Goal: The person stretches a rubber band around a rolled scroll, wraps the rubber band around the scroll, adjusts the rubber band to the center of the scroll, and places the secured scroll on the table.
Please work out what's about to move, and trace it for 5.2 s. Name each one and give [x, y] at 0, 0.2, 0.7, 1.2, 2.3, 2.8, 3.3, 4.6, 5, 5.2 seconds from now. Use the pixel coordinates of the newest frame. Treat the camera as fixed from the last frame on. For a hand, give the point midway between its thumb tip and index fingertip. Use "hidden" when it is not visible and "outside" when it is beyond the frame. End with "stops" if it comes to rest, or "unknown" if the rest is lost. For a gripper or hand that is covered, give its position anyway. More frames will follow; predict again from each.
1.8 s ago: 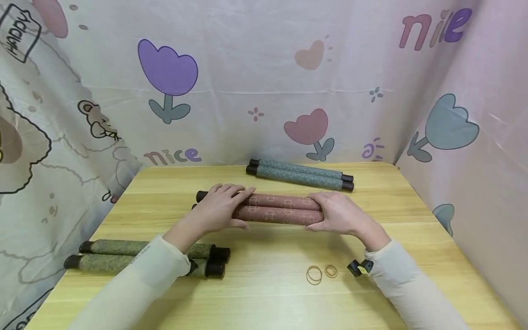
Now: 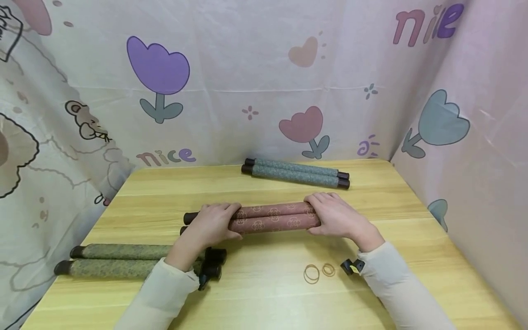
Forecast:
left hand: [236, 223] [235, 223] [238, 223] [240, 222] [244, 221] [245, 218] [246, 212] [245, 217] stops
right hand: [302, 217] [300, 219] [291, 221] [300, 218] [295, 219] [301, 216] [300, 212] [300, 213] stops

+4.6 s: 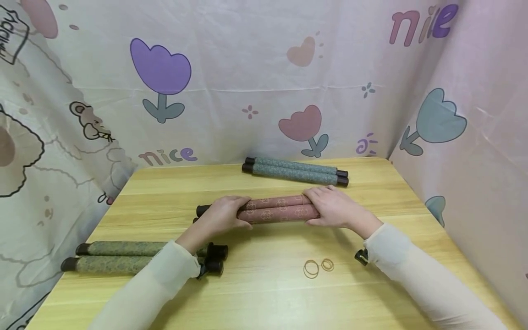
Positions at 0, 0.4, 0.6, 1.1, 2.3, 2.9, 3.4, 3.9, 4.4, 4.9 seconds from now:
red rolled scroll: [267, 210] [269, 209] [269, 210] [271, 212] [274, 217] stops
left hand: [246, 214] [248, 212] [249, 213] [250, 215] [254, 222] stops
right hand: [300, 209] [300, 210] [296, 211] [292, 213] [298, 219] [291, 221] [286, 219] [296, 215] [292, 217] [288, 217]

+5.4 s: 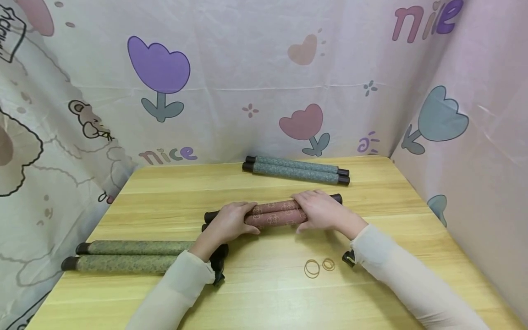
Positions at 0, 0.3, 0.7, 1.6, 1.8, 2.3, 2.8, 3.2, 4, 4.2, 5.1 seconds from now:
right hand: [289, 215] [292, 215] [280, 219] [286, 216] [285, 218] [278, 217] [285, 216] [283, 219] [278, 218] [281, 216] [275, 219]

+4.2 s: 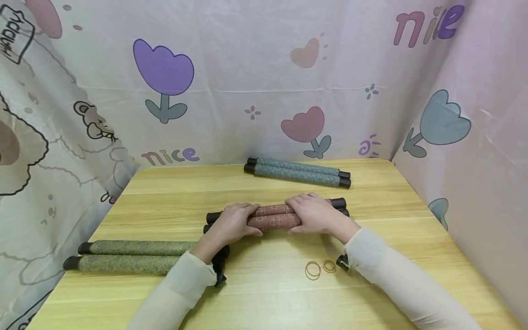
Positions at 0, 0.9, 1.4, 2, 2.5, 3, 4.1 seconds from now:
right hand: [282, 218] [276, 220] [280, 220] [271, 223] [276, 222] [269, 222] [303, 215]

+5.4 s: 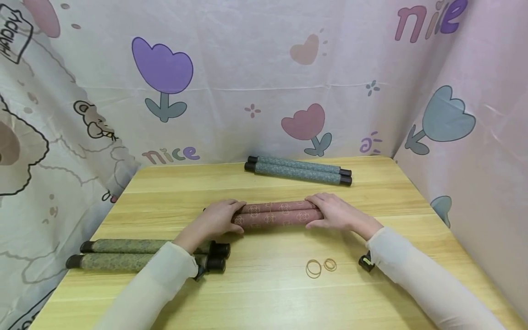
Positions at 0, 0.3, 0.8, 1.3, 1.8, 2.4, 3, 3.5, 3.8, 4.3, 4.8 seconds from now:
red rolled scroll: [272, 214] [272, 208] [274, 197] [274, 191] stops
left hand: [239, 218] [238, 211] [241, 200] [243, 195] stops
right hand: [301, 213] [300, 206] [301, 195] [299, 191] [298, 191] [298, 192] [298, 191] [302, 191] [305, 195] [304, 209] [301, 229]

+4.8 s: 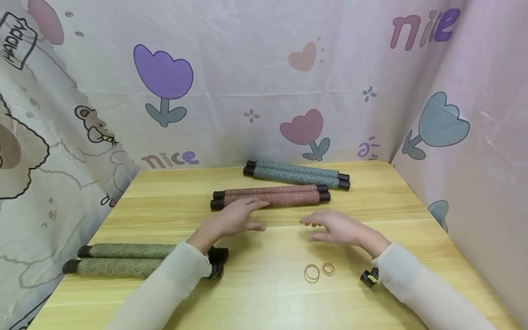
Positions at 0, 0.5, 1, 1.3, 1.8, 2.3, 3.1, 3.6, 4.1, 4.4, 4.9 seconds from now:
large tan rubber bands: [312, 273] [312, 273] [312, 273] [312, 273] [292, 244] [280, 231] [281, 230] [281, 231] [281, 231] [279, 233] [284, 227]
left hand: [262, 217] [275, 235] [281, 246] [281, 244] [285, 243] [277, 234] stops
right hand: [300, 232] [300, 259] [302, 273] [302, 271] [288, 242] [277, 227] [278, 229] [279, 228] [279, 231] [277, 233] [283, 224]

